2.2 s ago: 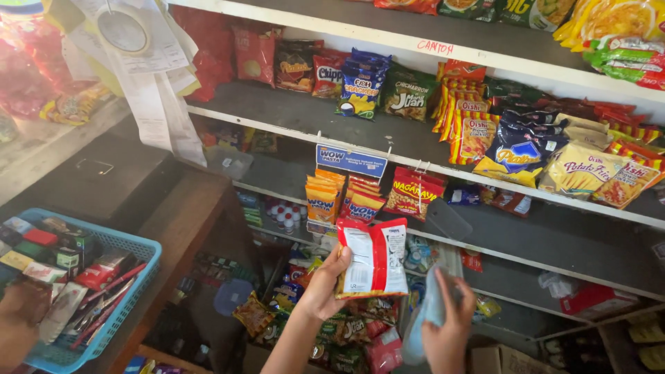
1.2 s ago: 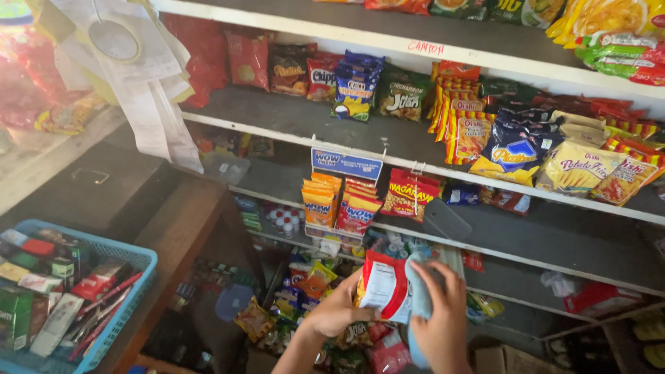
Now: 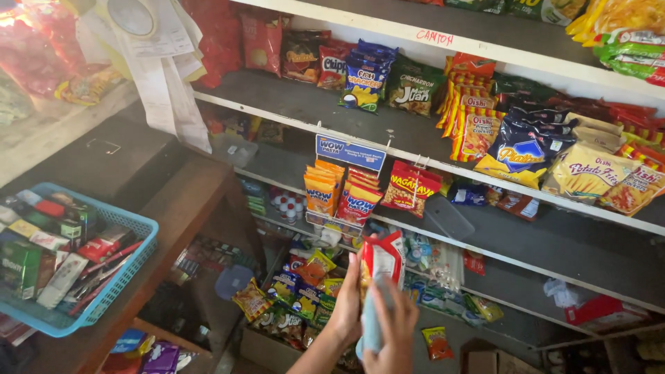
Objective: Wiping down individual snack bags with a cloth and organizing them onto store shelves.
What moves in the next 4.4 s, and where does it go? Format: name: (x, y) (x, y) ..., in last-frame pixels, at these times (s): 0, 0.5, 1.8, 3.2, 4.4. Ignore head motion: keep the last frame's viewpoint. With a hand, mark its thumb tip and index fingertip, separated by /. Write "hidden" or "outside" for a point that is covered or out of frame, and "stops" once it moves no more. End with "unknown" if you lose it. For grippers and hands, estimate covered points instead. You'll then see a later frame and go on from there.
red Chippy snack bag: (382, 262) (385, 294) (234, 211) (325, 89) (322, 76)
light blue cloth: (371, 324) (386, 350) (276, 273) (365, 155) (360, 149)
left hand: (351, 255)/(386, 251) (373, 288)/(375, 262) (238, 226)/(239, 204) (317, 105)/(316, 85) (326, 94)/(323, 84)
right hand: (365, 319)/(377, 286) (387, 310)/(402, 281) (277, 246)/(274, 231) (333, 126)/(333, 99) (331, 115)/(338, 95)

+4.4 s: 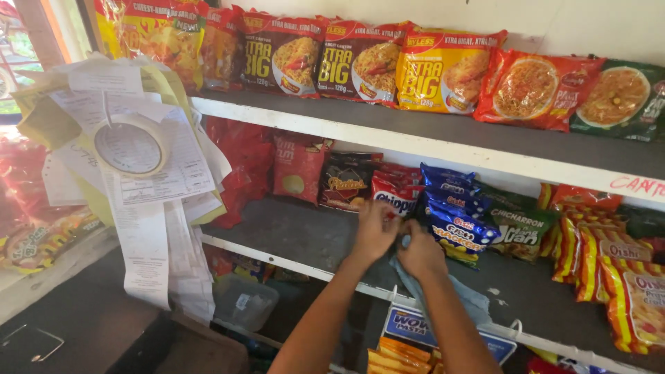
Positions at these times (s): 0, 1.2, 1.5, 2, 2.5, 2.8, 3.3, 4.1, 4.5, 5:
light blue cloth: (447, 296) (463, 325) (459, 324) (466, 354) outside outside outside outside outside outside
left hand: (395, 220)/(390, 206) (428, 263)/(450, 221) (436, 254)/(441, 228) (482, 313)/(471, 276) outside/(488, 363) outside outside outside outside outside
right hand: (397, 245)/(405, 218) (456, 265)/(459, 237) (466, 260)/(475, 251) (499, 290)/(501, 279) outside/(457, 354) (488, 366)/(455, 356) (445, 357)/(435, 322) outside outside outside

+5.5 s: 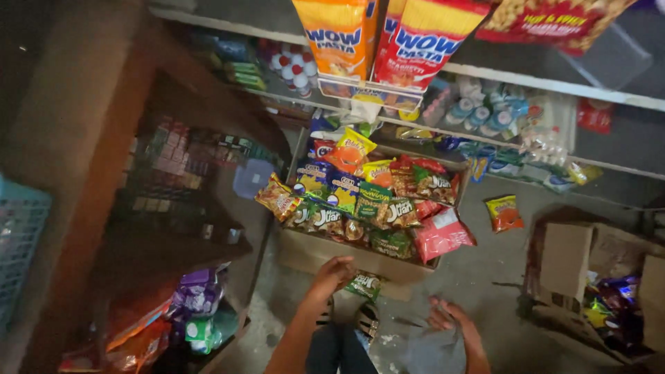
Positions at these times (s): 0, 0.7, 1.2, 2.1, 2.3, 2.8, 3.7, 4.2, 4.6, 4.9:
light blue cloth: (434, 351) (404, 277) (391, 251) (412, 322) (431, 338) outside outside outside outside (283, 373)
green Mang Juan chicharron bag: (392, 243) (392, 243) (395, 227) (389, 240) (392, 247) (421, 323) (372, 296) (289, 240) (283, 228) (245, 237)
left hand: (348, 268)/(352, 258) (365, 249)/(368, 243) (379, 241)/(378, 224) (383, 256)/(376, 223) (385, 265)/(374, 229) outside/(419, 301) (326, 313)/(341, 258) (233, 236)/(270, 199) (240, 220)/(288, 211) (173, 218)/(245, 199)
right hand: (442, 303)/(433, 304) (397, 264)/(403, 246) (396, 251)/(402, 230) (418, 277)/(414, 258) (471, 282)/(479, 259) outside (347, 357)/(347, 326) (258, 330)/(235, 319) (276, 307)/(261, 293) (329, 313)/(314, 299)

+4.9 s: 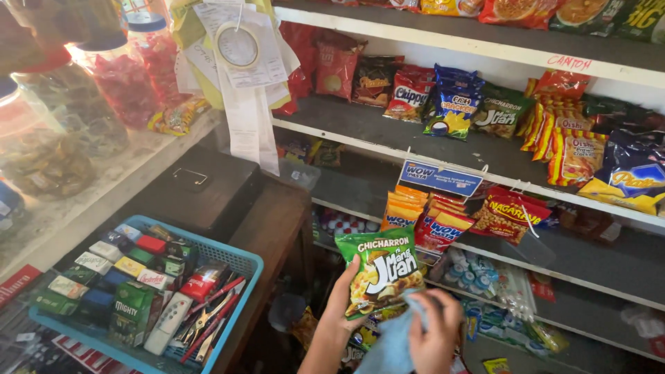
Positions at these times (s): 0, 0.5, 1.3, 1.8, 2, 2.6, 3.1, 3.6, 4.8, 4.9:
light blue cloth: (395, 343) (412, 309) (414, 329) (407, 312) (368, 319) (356, 326) (375, 313) (374, 320) (400, 327) (401, 316)
green Mang Juan chicharron bag: (381, 270) (377, 280) (376, 278) (372, 290) (383, 278) (372, 271) (372, 278) (369, 288) (367, 269) (376, 270)
left hand: (357, 255)/(383, 254) (361, 265)/(387, 271) (351, 260)/(377, 265) (356, 271)/(380, 275) (347, 260)/(380, 266) (334, 251)/(370, 252) (337, 261)/(368, 267) (344, 273)/(366, 257) (333, 246)/(372, 246) (341, 248)/(379, 248)
right hand: (418, 311)/(417, 295) (433, 243)/(436, 227) (444, 306)/(433, 286) (405, 286)/(415, 261) (357, 318)/(363, 286) (352, 334)/(355, 300) (370, 320)/(370, 276) (372, 311)/(375, 272) (392, 331)/(401, 296) (398, 328)/(409, 291)

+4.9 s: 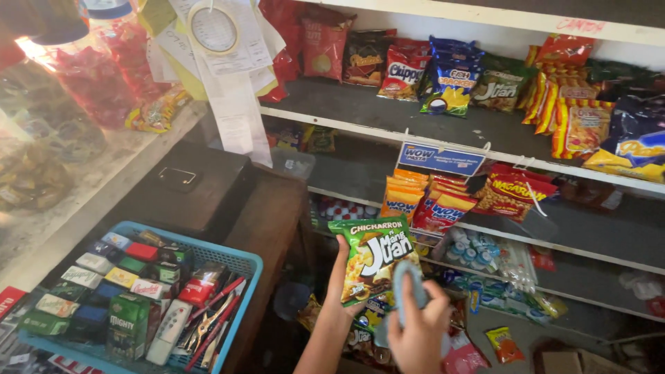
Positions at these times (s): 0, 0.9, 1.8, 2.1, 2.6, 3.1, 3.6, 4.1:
light blue cloth: (403, 301) (506, 345) (522, 361) (506, 362) (494, 353) (517, 342) (512, 295) (513, 298)
green Mang Juan chicharron bag: (375, 257) (457, 296) (499, 306) (488, 298) (508, 264) (491, 271) (508, 261) (503, 255)
left hand: (339, 237)/(378, 234) (419, 271)/(463, 271) (454, 283)/(491, 280) (438, 273)/(479, 265) (483, 259)/(484, 228) (477, 288)/(459, 260) (497, 296)/(470, 244) (487, 288)/(467, 245)
right hand: (400, 313)/(410, 277) (502, 324)/(514, 280) (518, 351)/(528, 312) (506, 362)/(517, 327) (481, 292)/(508, 248) (511, 290)/(515, 259) (516, 311)/(471, 278) (507, 310)/(472, 276)

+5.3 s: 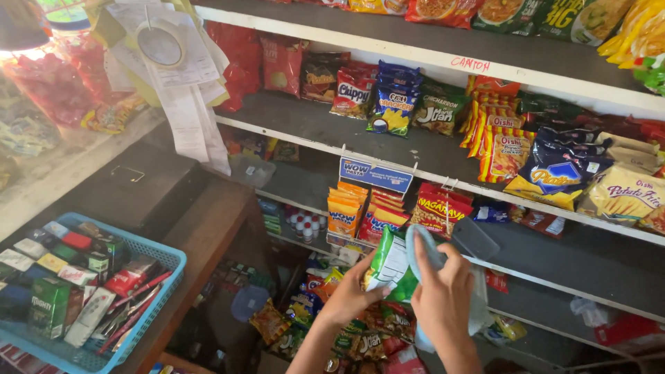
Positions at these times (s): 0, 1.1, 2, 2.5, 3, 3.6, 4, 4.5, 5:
light blue cloth: (442, 280) (412, 300) (394, 304) (394, 300) (411, 293) (400, 292) (438, 292) (422, 315) (371, 336)
green Mang Juan chicharron bag: (395, 266) (384, 247) (401, 266) (392, 257) (383, 266) (387, 256) (395, 280) (393, 272) (414, 274)
left hand: (391, 293)/(384, 246) (370, 272)/(352, 235) (383, 302)/(371, 248) (375, 293)/(359, 246) (364, 280)/(354, 246) (370, 284)/(359, 249) (387, 300)/(380, 262) (379, 293)/(362, 255) (391, 300)/(396, 262)
right hand: (422, 287)/(417, 238) (402, 321)/(399, 272) (387, 317)/(372, 265) (384, 310)/(374, 261) (404, 310)/(405, 258) (399, 308)/(384, 263) (428, 306)/(420, 256) (425, 307)/(432, 259) (395, 304)/(410, 273)

